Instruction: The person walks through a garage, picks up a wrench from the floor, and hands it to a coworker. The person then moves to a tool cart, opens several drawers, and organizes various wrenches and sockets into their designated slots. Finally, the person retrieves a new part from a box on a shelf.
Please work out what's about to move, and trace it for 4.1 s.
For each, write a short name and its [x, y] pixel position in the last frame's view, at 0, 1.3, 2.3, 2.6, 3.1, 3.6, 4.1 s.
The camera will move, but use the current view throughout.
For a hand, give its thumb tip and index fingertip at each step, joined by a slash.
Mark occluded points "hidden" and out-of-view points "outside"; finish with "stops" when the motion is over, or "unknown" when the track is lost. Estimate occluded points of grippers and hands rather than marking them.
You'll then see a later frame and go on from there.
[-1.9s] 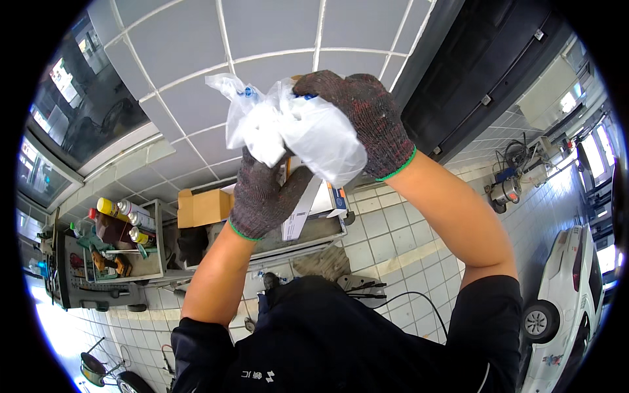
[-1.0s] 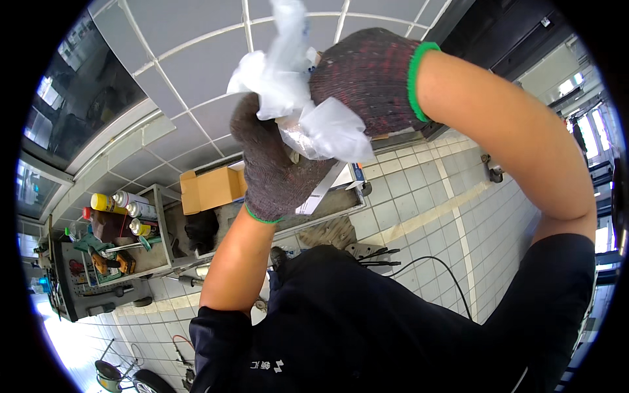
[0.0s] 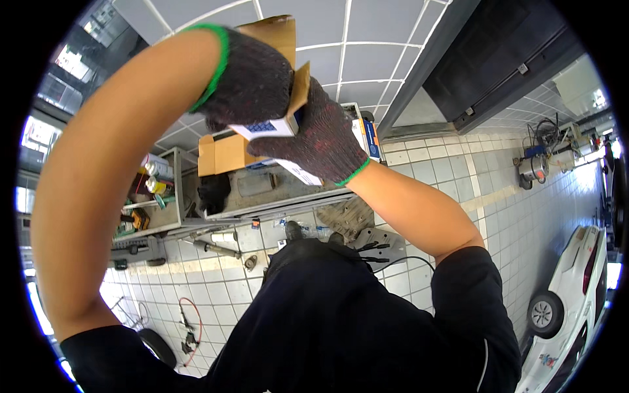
clear plastic bag with blue print: hidden hidden [194, 312] [174, 335] [169, 315] [172, 317] [174, 319]
long blue and white carton: [280, 133] [324, 113] [202, 308] [180, 329] [169, 316] [181, 320] [176, 313]
old shock absorber: [218, 250] [218, 250] [218, 250] [218, 250] [218, 250] [217, 242] [205, 254]
left hand: [251, 112]/[254, 105] [188, 167]/[179, 140] [215, 326]/[207, 315] [192, 332]/[188, 328] [173, 313]/[169, 314] [181, 319]/[182, 319] [178, 311]/[178, 309]
right hand: [253, 152]/[283, 89] [301, 144]/[325, 106] [219, 305]/[201, 293] [198, 316]/[185, 305] [196, 265]/[202, 254] [190, 248]/[193, 238] [177, 260]/[185, 261]

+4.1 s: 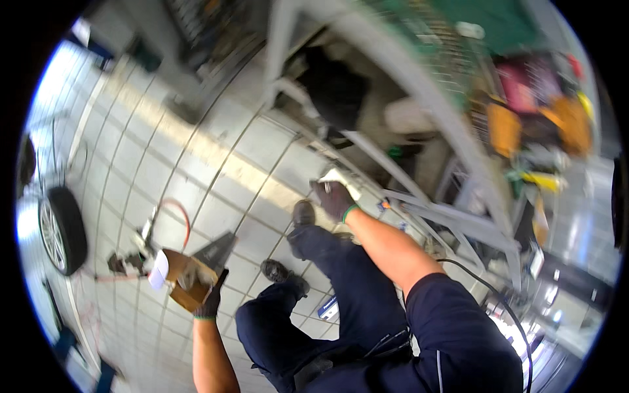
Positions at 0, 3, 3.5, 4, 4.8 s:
long blue and white carton: [201, 270] [585, 308] [587, 311] stops
old shock absorber: [329, 195] hidden hidden [589, 307] hidden
left hand: [213, 271]/[207, 260] [588, 313]/[596, 295] [588, 315]/[593, 305] [585, 317]/[594, 303] [588, 316]/[596, 296]

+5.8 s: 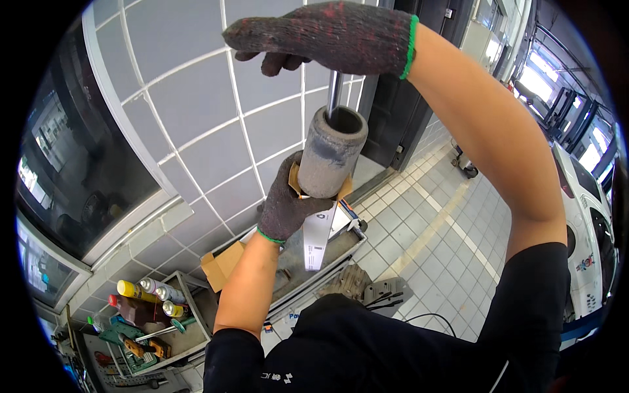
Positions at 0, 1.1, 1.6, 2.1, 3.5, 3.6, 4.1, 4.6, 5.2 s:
long blue and white carton: [318, 224] [311, 235] [314, 226] [343, 204] [332, 187] [328, 189] [325, 185] stops
old shock absorber: [335, 93] hidden hidden [324, 138] [273, 185] [270, 186] [276, 178] [284, 172] [292, 171]
gray cylindrical dust cover: [330, 152] [314, 167] [317, 125] [356, 156] hidden hidden hidden hidden hidden
left hand: [332, 202]/[308, 155] [322, 188]/[300, 155] [319, 190]/[292, 151] [331, 145]/[304, 75] [225, 151]/[227, 127] [224, 156]/[224, 131] [240, 155]/[239, 134] [260, 151]/[256, 133] [278, 146]/[272, 131]
right hand: [227, 20]/[281, 55] [256, 150]/[263, 130] [301, 131]/[326, 85] [345, 150]/[357, 139] [315, 216]/[308, 179] [314, 217]/[306, 179] [311, 218]/[312, 176] [312, 213]/[316, 170] [311, 209]/[319, 162]

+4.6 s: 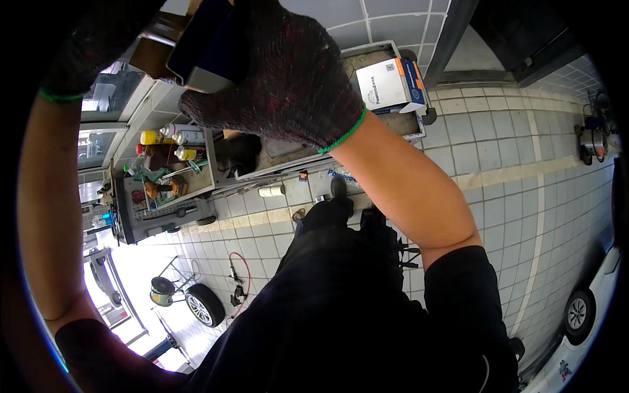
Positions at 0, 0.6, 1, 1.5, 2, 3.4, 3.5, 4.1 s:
long blue and white carton: [206, 49] [218, 38] [205, 75] [183, 110] [234, 122] [275, 122] stops
old shock absorber: [162, 31] [181, 23] [155, 49] [160, 108] hidden hidden hidden hidden
gray cylindrical dust cover: hidden hidden hidden hidden [293, 92] [285, 57] [281, 56] [289, 74]
gray cylindrical dust cover: [284, 139] [284, 139] [284, 139] [284, 139] [240, 162] [283, 85] [283, 84] [293, 98]
left hand: [140, 12]/outside outside unknown
right hand: [187, 106]/[218, 10] [198, 94]/outside [237, 119]/[255, 53] [226, 124]/[220, 90] [245, 135]/[241, 115] [305, 79]/[310, 54] [301, 76]/[308, 50] [298, 88]/[312, 71]

